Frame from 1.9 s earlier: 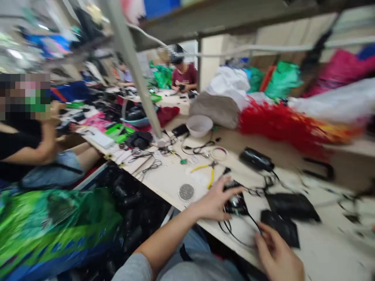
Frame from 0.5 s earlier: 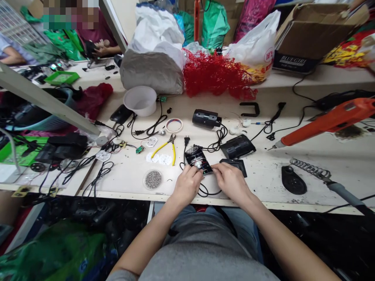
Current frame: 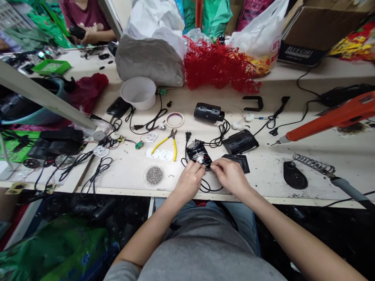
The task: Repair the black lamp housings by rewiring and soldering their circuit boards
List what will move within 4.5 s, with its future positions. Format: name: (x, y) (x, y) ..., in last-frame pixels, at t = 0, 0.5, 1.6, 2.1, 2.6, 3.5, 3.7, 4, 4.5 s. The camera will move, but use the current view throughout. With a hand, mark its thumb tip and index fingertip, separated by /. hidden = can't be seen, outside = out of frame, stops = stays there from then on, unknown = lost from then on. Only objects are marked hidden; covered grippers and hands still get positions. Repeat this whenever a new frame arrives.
left hand: (204, 171)/(206, 171) (204, 170)/(206, 168) (202, 169)/(205, 167) (199, 174)/(203, 170) (200, 171)/(201, 163) (199, 175)/(200, 171) (197, 174)/(198, 170) (198, 174)/(199, 171) (198, 174)/(199, 174)
right hand: (214, 165)/(211, 169) (212, 166)/(208, 168) (212, 172)/(207, 169) (210, 178)/(206, 172) (208, 178)/(205, 173) (205, 179)/(201, 175) (203, 179)/(200, 175) (203, 179)/(200, 175) (210, 167)/(207, 169)

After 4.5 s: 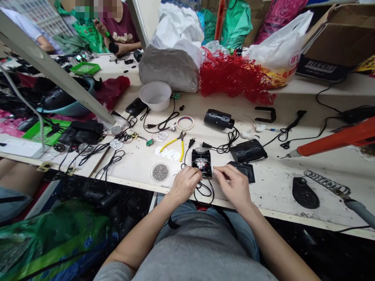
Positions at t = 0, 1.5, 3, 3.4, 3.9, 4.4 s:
curved black housing cover: (248, 151) (248, 151) (247, 148) (207, 157) (205, 161) (204, 160)
left hand: (202, 176)/(203, 176) (200, 176)/(203, 172) (197, 175)/(195, 170) (200, 178)/(188, 151) (200, 179)/(189, 150) (201, 177)/(191, 150)
right hand: (214, 170)/(211, 172) (204, 175)/(199, 174) (236, 152)/(258, 141) (212, 172)/(211, 147) (208, 177)/(202, 154) (204, 176)/(201, 153)

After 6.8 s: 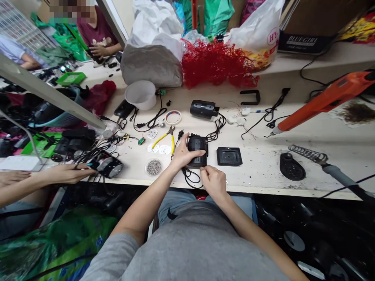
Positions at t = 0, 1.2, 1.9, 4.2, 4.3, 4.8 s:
open black lamp housing with cord: (196, 158) (192, 168) (189, 160) (67, 152) (65, 152) (59, 151)
curved black housing cover: (198, 148) (192, 157) (190, 151) (68, 147) (66, 147) (60, 146)
left hand: (202, 151)/(187, 132) (198, 176)/(185, 147) (191, 156)/(190, 147) (62, 139)/(55, 139) unknown
right hand: (202, 167)/(201, 175) (197, 169)/(203, 152) (186, 147)/(194, 145) (194, 159)/(196, 164) (208, 132)/(209, 137) (189, 139)/(193, 142)

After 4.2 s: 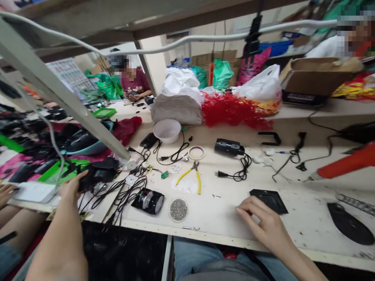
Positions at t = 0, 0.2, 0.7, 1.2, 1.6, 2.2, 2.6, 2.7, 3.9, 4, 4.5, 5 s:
open black lamp housing with cord: (149, 201) (149, 201) (149, 201) (146, 204) (172, 195) (198, 198) (232, 201) (232, 197) (238, 198) (239, 199) (241, 199) (244, 202)
bundled black power cord: (122, 199) (122, 199) (122, 199) (122, 199) (139, 194) (142, 200) (182, 215) (187, 210) (193, 223) stops
small green circuit board: hidden hidden hidden hidden hidden hidden hidden hidden (227, 208) (226, 209) (230, 209) (246, 222)
right hand: (240, 206)/(240, 213) (249, 174)/(247, 180) (228, 181)/(227, 183) (148, 224)/(150, 189) (175, 214)/(171, 176) (207, 214)/(193, 179) (245, 210)/(221, 185) (246, 209)/(223, 181) (231, 210)/(226, 208) (232, 210)/(226, 208) (237, 211)/(228, 207) (249, 223)/(249, 222)

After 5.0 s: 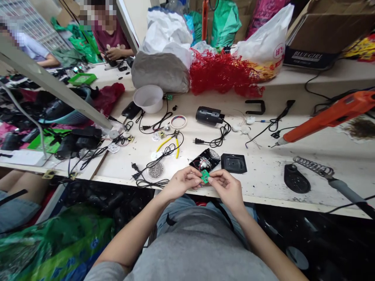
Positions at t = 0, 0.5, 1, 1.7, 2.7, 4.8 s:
soldering iron: (345, 190) (345, 190) (345, 190) (345, 190) (345, 190) outside
left hand: (205, 181)/(200, 176) (199, 184)/(206, 186) (202, 181)/(203, 183) (202, 175)/(200, 178) (204, 176)/(201, 180) (211, 176)/(204, 177)
right hand: (207, 177)/(209, 177) (208, 176)/(212, 174) (206, 177)/(209, 175) (207, 177)/(203, 176) (211, 175)/(210, 180) outside/(374, 203)

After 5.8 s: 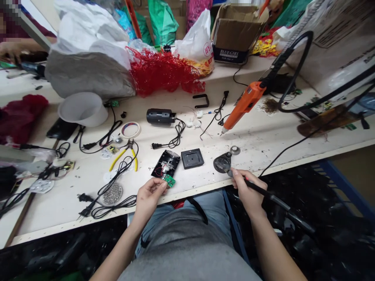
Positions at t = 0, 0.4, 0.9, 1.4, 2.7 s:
small green circuit board: (169, 180) (171, 177) (178, 175) stops
soldering iron: (258, 190) (220, 201) (222, 207) (223, 208) (224, 204)
black soldering stand with coil: (224, 161) (191, 177) stops
left hand: (170, 183)/(165, 184) (171, 179)/(169, 180) (179, 186)/(183, 185) stops
right hand: (235, 170)/(231, 174) (205, 187)/(199, 187) (209, 194)/(205, 192) (210, 195)/(206, 193) (212, 192)/(208, 190)

